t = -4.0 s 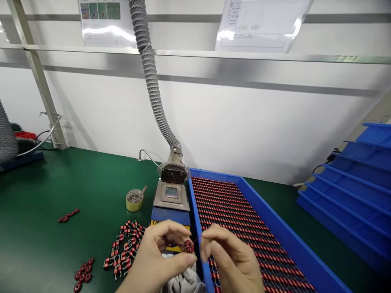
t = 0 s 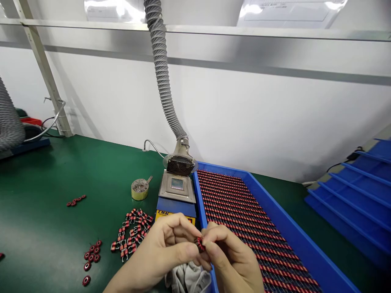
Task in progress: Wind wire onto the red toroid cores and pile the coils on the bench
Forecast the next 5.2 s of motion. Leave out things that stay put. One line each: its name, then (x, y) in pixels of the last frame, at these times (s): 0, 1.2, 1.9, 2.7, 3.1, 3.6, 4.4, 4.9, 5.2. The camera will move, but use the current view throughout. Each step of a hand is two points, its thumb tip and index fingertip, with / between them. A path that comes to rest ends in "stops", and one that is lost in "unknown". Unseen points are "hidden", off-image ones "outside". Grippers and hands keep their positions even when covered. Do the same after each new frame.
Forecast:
red toroid core with wire winding: (199, 243) (201, 243) (198, 240) (205, 253) (198, 245) (198, 244) stops
left hand: (206, 254)/(199, 240) (204, 240)/(201, 243) (202, 239)/(206, 233) (214, 264)/(201, 253) (215, 254)/(196, 243) (201, 243)/(196, 240) (203, 242)/(198, 240) (202, 239)/(200, 240) (202, 239)/(201, 243)

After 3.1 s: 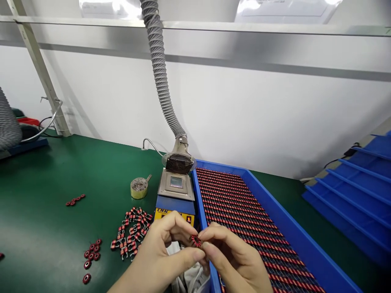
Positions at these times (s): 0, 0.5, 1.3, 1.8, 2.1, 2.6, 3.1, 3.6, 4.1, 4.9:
left hand: (212, 251)/(194, 240) (199, 240)/(194, 237) (201, 238)/(196, 237) (199, 236)/(198, 237) (200, 236)/(199, 240) (201, 236)/(198, 239) (200, 237)/(205, 233) (199, 246)/(196, 241) (208, 250)/(199, 244) (202, 241)/(196, 240)
right hand: (200, 238)/(194, 245) (204, 235)/(199, 253) (205, 233)/(200, 245) (204, 235)/(198, 240) (204, 234)/(200, 248) (203, 236)/(200, 250) (208, 234)/(204, 239) (203, 238)/(193, 238) (222, 231)/(215, 242) (206, 236)/(200, 249)

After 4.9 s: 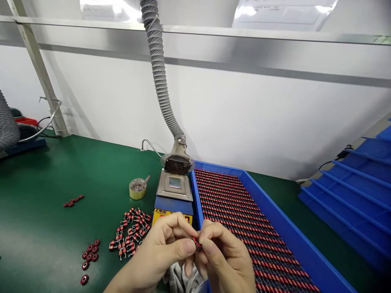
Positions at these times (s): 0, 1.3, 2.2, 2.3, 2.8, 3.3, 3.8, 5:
red toroid core with wire winding: (197, 243) (194, 240) (191, 246) (187, 241) (178, 242) stops
left hand: (198, 239)/(194, 239) (200, 244)/(202, 235) (203, 251)/(197, 253) (203, 247)/(198, 248) (185, 232)/(193, 246) (182, 231)/(190, 246) (179, 230)/(188, 245) (182, 232)/(191, 247)
right hand: (203, 234)/(197, 247) (206, 238)/(200, 248) (205, 252)/(203, 251) (195, 249)/(198, 250) (203, 240)/(204, 232) (197, 237)/(194, 233) (198, 242)/(196, 237) (195, 240)/(191, 239)

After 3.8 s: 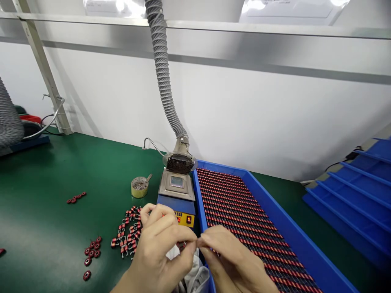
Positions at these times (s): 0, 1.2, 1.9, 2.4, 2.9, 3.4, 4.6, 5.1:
red toroid core with wire winding: (181, 244) (181, 242) (181, 241) (182, 241) (182, 241) (182, 240) hidden (181, 234)
left hand: (182, 229)/(192, 246) (186, 232)/(195, 247) (187, 229)/(195, 246) (187, 232)/(196, 245) (188, 231)/(199, 245) (188, 231)/(195, 248) (196, 226)/(196, 237) (174, 214)/(176, 223)
right hand: (202, 243)/(201, 238) (199, 241)/(196, 239) (199, 238)/(197, 237) (212, 230)/(207, 257) (206, 230)/(201, 249) (197, 239)/(196, 238) (196, 237)/(198, 228) (187, 231)/(187, 228)

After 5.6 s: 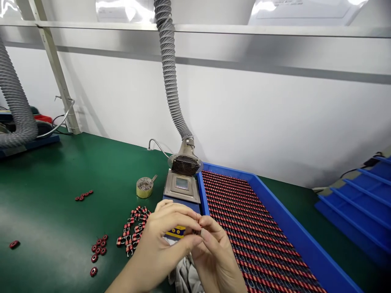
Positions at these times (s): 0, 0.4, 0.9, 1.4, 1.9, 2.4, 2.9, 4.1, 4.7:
red toroid core with wire winding: (198, 233) (203, 230) (195, 234) (190, 236) (187, 235) (195, 231) (191, 231) hidden (83, 209)
red toroid core with wire winding: (94, 248) (94, 248) (94, 248) (94, 248) (94, 248) (94, 248) (94, 248) (94, 248) (82, 251)
left hand: (197, 233)/(205, 235) (178, 207)/(180, 214) (193, 222)/(192, 229) (198, 225)/(201, 232) (177, 217)/(186, 215) (180, 215)/(190, 226) (195, 221)/(192, 223) (78, 229)/(77, 227) (90, 247)/(89, 243)
right hand: (201, 229)/(200, 223) (208, 228)/(203, 222) (202, 228)/(196, 222) (193, 230)/(196, 229) (190, 232)/(193, 227) (198, 228)/(200, 224) (192, 228)/(197, 227) unknown

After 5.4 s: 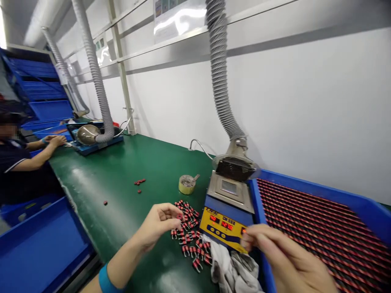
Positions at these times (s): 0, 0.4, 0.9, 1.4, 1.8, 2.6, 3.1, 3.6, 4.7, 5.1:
red toroid core with wire winding: (180, 217) (297, 259) (270, 245) (274, 256) (267, 237) (271, 244) (270, 243) (270, 242) (265, 241) (266, 243)
left hand: (185, 219)/(180, 217) (304, 266)/(290, 256) (277, 255)/(272, 250) (279, 259)/(269, 255) (271, 243)/(267, 241) (275, 248)/(265, 245) (275, 240)/(266, 242) (272, 239)/(265, 242) (282, 257)/(264, 246) (286, 268)/(268, 247)
right hand: (256, 235)/(247, 239) (287, 249)/(276, 244) (314, 243)/(299, 252) (326, 246)/(314, 262) (276, 248)/(268, 246) (278, 243)/(270, 256) (275, 240)/(271, 252) (278, 235)/(272, 249) (275, 246)/(266, 248) (277, 241)/(268, 255)

